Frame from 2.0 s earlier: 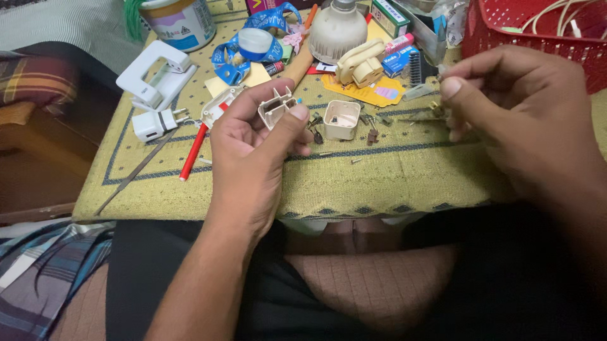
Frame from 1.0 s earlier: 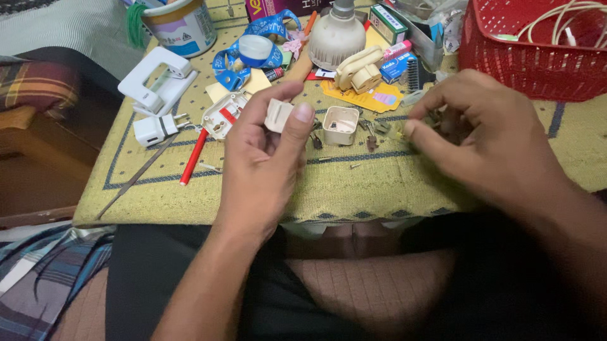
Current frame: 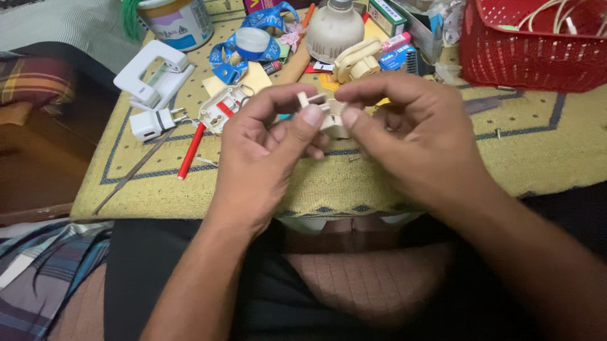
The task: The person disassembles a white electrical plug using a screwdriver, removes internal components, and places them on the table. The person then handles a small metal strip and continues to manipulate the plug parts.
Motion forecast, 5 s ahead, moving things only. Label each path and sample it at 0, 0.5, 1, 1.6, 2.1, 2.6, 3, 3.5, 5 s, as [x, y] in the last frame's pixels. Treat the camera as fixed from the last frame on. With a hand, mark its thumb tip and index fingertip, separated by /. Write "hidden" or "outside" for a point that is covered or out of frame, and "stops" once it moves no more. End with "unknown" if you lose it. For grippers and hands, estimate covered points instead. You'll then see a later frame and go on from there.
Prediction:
white plastic plug insert: [314, 107] [305, 105] [304, 106] [306, 108] [306, 109] [315, 113] [301, 105] [303, 110] hidden
white square plug shell: [337, 121] [337, 121] [337, 121] [337, 121] [337, 121] [337, 121] [337, 121] [337, 121] [316, 87]
clear-handled screwdriver: [472, 106] [449, 111] [453, 71] [370, 109] [372, 110] [377, 121] [387, 117] [390, 142] [459, 77]
left hand: [313, 112]/[316, 90] [297, 100]/[304, 78] [279, 91]/[304, 79] [288, 94]/[306, 82] [290, 94]/[306, 83] [304, 100]/[320, 82] [285, 96]/[301, 77] [306, 118]/[293, 96] [344, 130]/[335, 127]
right hand: [346, 117]/[337, 98] [455, 93]/[438, 86] [468, 85]/[463, 74] [380, 127]/[379, 108] [382, 127]/[385, 108] [368, 135]/[367, 115] [382, 127]/[382, 110] [361, 171]/[371, 136] [441, 86]/[439, 86]

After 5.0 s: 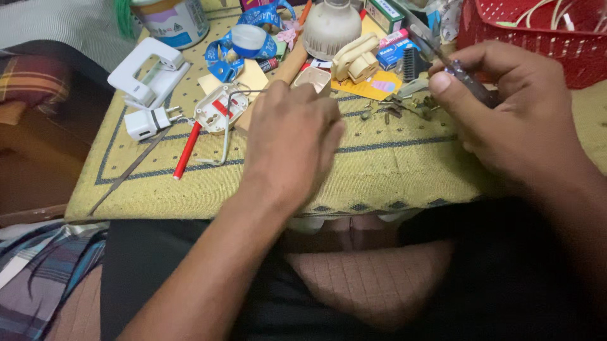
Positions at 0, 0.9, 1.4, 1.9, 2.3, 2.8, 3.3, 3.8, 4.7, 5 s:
clear-handled screwdriver: [455, 71] [451, 80] [399, 103] [426, 118] [436, 105] [419, 99] [413, 113] [399, 117] [424, 130] [416, 141]
small metal contact strip: hidden hidden [371, 118] [369, 115] [368, 112] [366, 109] [360, 104] [356, 113] [360, 126] [361, 132]
small brown metal contact: [393, 113] [376, 83] stops
left hand: [340, 127]/[331, 124] [392, 138]/[391, 106] [378, 139]/[371, 109] [359, 128]/[360, 120] [367, 130]/[363, 117] [361, 123]/[365, 102] [354, 112]/[359, 91] [351, 110]/[360, 100] [359, 130]/[349, 125] [360, 136]/[355, 124]
right hand: [437, 81]/[435, 82] [434, 89]/[426, 85] [381, 119]/[379, 115] [422, 132]/[409, 118] [428, 119]/[421, 107] [381, 102]/[371, 117] [370, 121]/[370, 107] [367, 121]/[367, 124] [408, 132]/[396, 117] [404, 152]/[388, 128]

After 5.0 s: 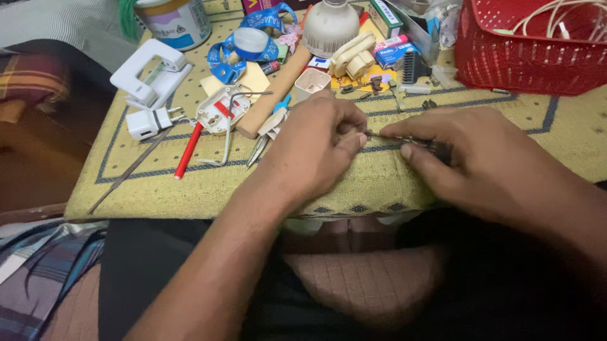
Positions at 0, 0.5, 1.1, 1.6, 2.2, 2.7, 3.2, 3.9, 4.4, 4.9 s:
clear-handled screwdriver: [417, 143] [422, 152] [437, 147] [421, 158] [418, 156] [452, 145] [434, 120] [449, 128] [430, 115] [412, 104]
thin metal file: [131, 170] [131, 170] [131, 170] [131, 170] [131, 170] [131, 170] [131, 170] [138, 141] [400, 114] [395, 119]
small metal contact strip: [364, 134] [366, 135] [363, 135] [365, 135] [366, 140] [362, 136] hidden hidden [387, 99] [376, 98]
left hand: [363, 137]/[358, 126] [356, 137]/[366, 124] [352, 134]/[364, 125] [359, 143]/[365, 126] [360, 145]/[360, 130] [366, 149]/[357, 136] [228, 112]/[217, 104] [138, 154]/[123, 142] [388, 116]/[377, 96] [382, 118]/[366, 93]
right hand: [405, 154]/[390, 130] [408, 163]/[379, 135] [419, 154]/[395, 134] [399, 162]/[380, 140] [400, 161]/[380, 139] [425, 147]/[413, 131] [442, 123]/[450, 110] [425, 123]/[426, 110] [401, 111]/[375, 115] [410, 137]/[398, 138]

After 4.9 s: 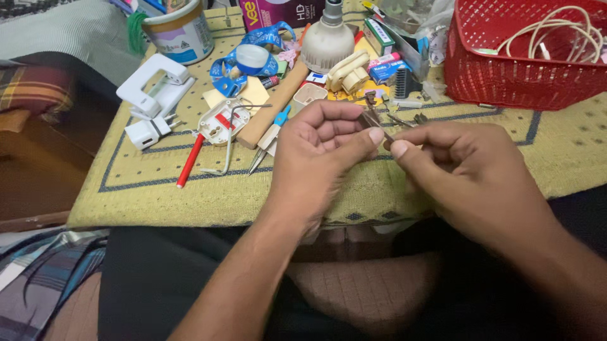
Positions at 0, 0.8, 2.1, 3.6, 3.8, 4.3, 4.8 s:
thin metal file: [387, 138] [384, 135] [386, 131] [370, 133] [372, 140] [366, 134] [365, 138]
small metal contact strip: [370, 117] [363, 108] [363, 106] [358, 108] [361, 110] [356, 109] [356, 107]
left hand: [375, 136]/[360, 113] [353, 120]/[364, 102] [350, 118]/[359, 99] [344, 118]/[360, 100] [343, 120]/[362, 103] [341, 113]/[363, 113] [342, 113]/[364, 111]
right hand: [402, 154]/[390, 154] [391, 147]/[396, 146] [393, 145]/[399, 140] [383, 149]/[377, 154] [391, 135]/[374, 162] [380, 141]/[361, 164] [372, 141]/[352, 157]

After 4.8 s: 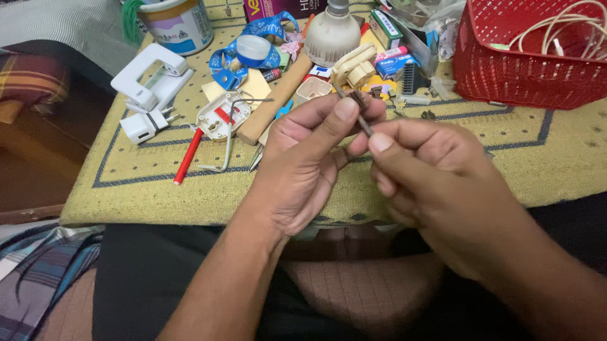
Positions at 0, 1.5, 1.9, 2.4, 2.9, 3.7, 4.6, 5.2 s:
thin metal file: [369, 134] [369, 139] [370, 146] [371, 134] [366, 148] [365, 115] [380, 126] [376, 138]
small metal contact strip: [358, 100] [358, 103] [327, 86] [369, 104] [338, 88] [375, 104] [385, 117] [342, 89]
left hand: [344, 107]/[367, 104] [344, 107]/[364, 112] [326, 95]/[342, 97] [351, 107]/[372, 111] [326, 96]/[347, 96] [363, 111]/[377, 112] [364, 116]/[373, 117] [340, 100]/[354, 100]
right hand: [376, 137]/[354, 153] [374, 158]/[362, 172] [377, 160]/[366, 166] [380, 145]/[360, 168] [378, 152]/[357, 177] [383, 142]/[382, 147] [389, 140]/[378, 161] [385, 148]/[385, 155]

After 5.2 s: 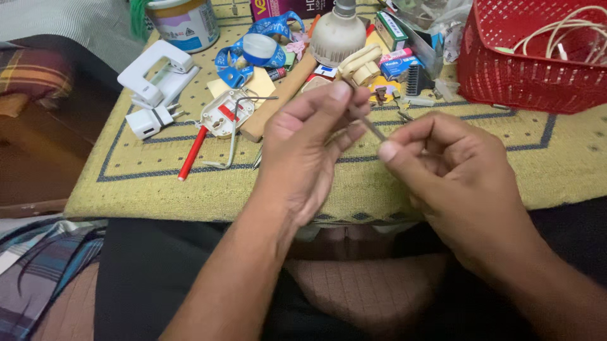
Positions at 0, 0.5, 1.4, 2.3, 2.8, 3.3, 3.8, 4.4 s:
thin metal file: [381, 137] [379, 118] [382, 138] [375, 121] [385, 124] [384, 121] [392, 113] [391, 132]
small metal contact strip: [349, 87] [397, 117] [353, 87] [384, 110] [360, 95] [357, 97] [368, 98] [353, 90]
left hand: [347, 98]/[361, 98] [383, 121]/[390, 124] [345, 93]/[359, 100] [374, 119]/[382, 122] [356, 100]/[369, 102] [343, 97]/[364, 98] [359, 106]/[377, 105] [354, 95]/[382, 106]
right hand: [391, 147]/[390, 154] [388, 148]/[395, 142] [389, 154]/[387, 150] [389, 150]/[386, 152] [402, 137]/[391, 146] [400, 136]/[392, 149] [405, 135]/[392, 150] [399, 150]/[392, 155]

